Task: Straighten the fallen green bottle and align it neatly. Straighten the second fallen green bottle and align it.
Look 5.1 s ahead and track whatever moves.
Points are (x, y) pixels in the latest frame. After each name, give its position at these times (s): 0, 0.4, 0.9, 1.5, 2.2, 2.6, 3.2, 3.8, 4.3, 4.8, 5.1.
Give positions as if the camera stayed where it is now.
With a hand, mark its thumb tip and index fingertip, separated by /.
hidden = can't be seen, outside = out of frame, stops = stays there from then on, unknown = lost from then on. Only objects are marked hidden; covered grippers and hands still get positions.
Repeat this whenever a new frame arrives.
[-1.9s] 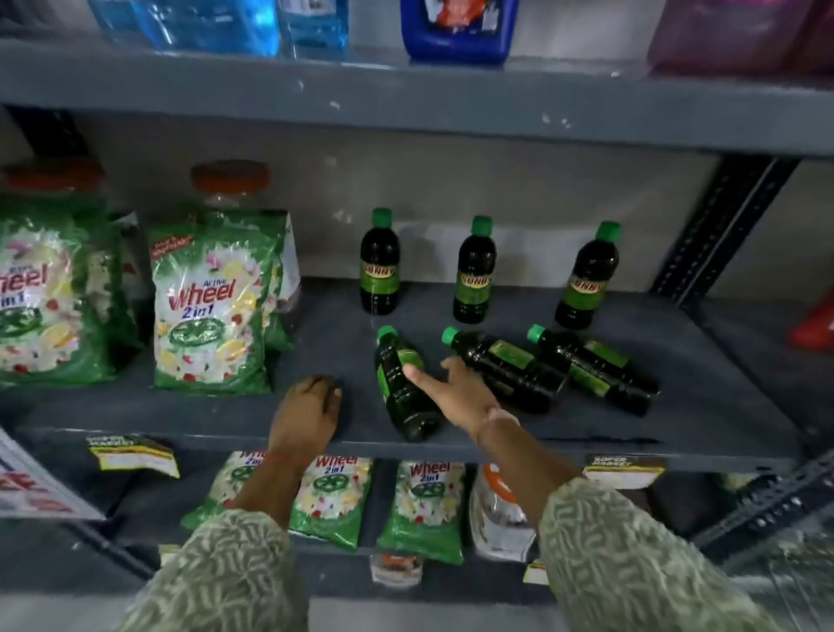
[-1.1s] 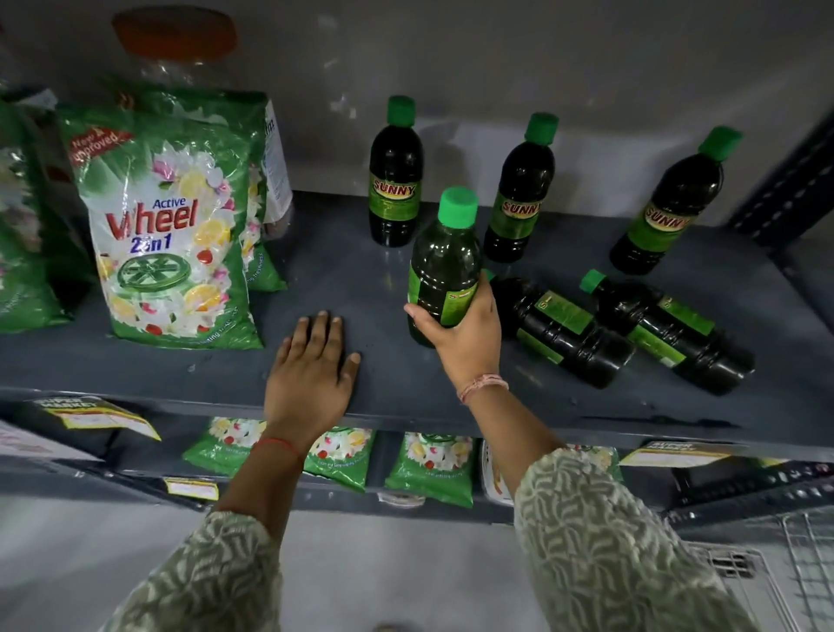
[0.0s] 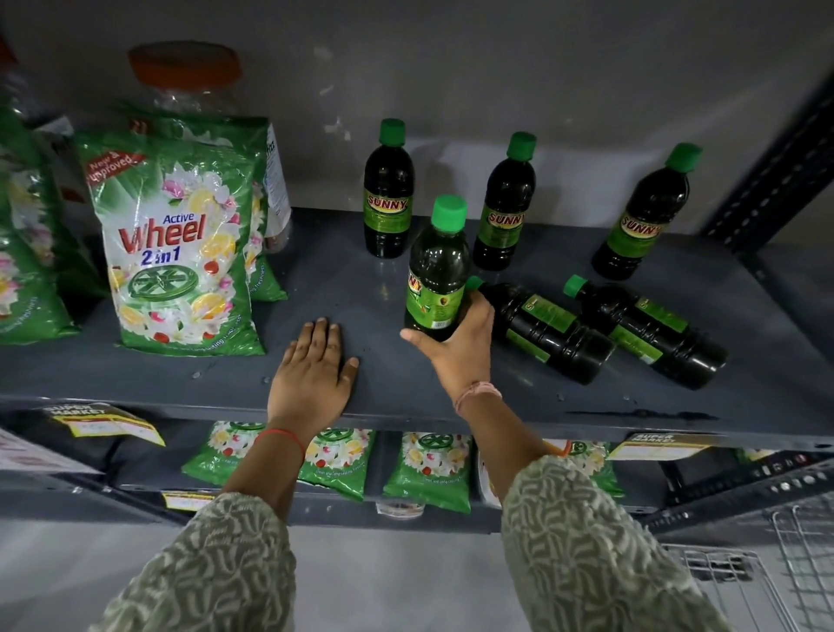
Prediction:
dark green Sunny bottle with green cap: (438, 274) (440, 273) (436, 299) (437, 328) stops
dark green Sunny bottle with green cap: (543, 330) (543, 330) (543, 330) (543, 330) (519, 273) (524, 266) (519, 276) (520, 282) (524, 332) (525, 339) (525, 339)
dark green Sunny bottle with green cap: (649, 332) (649, 332) (649, 332) (649, 332) (649, 332) (649, 332) (649, 332) (649, 332) (649, 332) (649, 332) (625, 324)
left hand: (350, 353)/(330, 317) (349, 354)/(330, 317) (349, 354)/(330, 319) (350, 353)/(329, 320) (370, 348)/(353, 314) (369, 347)/(354, 312) (370, 347)/(352, 312) (371, 347)/(354, 313) (376, 356)/(369, 322) stops
right hand: (401, 332)/(457, 293) (421, 334)/(460, 286) (424, 367)/(445, 332) (435, 403)/(451, 356) (489, 310)/(544, 281) (481, 310)/(545, 277) (513, 334)/(532, 295) (503, 344)/(522, 314) (509, 399)/(529, 358) (606, 345)/(666, 292) (600, 346)/(621, 329)

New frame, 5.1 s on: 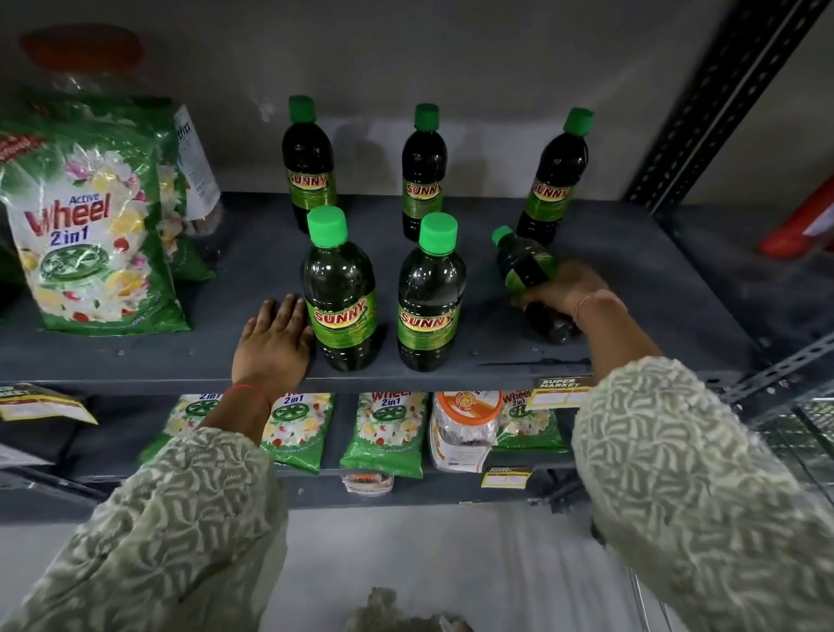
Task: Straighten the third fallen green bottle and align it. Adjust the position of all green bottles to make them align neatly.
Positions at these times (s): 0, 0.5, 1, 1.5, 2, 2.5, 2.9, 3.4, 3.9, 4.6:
dark green Sunny bottle with green cap: (430, 297) (430, 297) (430, 297) (430, 297) (430, 297) (430, 297) (430, 297) (424, 299) (442, 299) (453, 298)
dark green Sunny bottle with green cap: (534, 281) (518, 246) (511, 243) (512, 239) (507, 238) (520, 291) (525, 299) (525, 306) (614, 307) (620, 307)
left hand: (307, 329)/(300, 296) (306, 329)/(300, 295) (306, 329)/(299, 296) (305, 328)/(299, 296) (305, 323)/(300, 292) (306, 329)/(299, 297) (278, 332)/(275, 326) (451, 366)/(402, 329) (463, 365)/(419, 336) (400, 380)/(326, 369)
right hand: (511, 303)/(535, 288) (482, 288)/(527, 259) (492, 299)/(515, 267) (482, 297)/(519, 268) (478, 301)/(520, 266) (490, 354)/(523, 326) (491, 370)/(526, 330) (492, 370)/(526, 329) (568, 372)/(596, 341) (510, 403)/(553, 358)

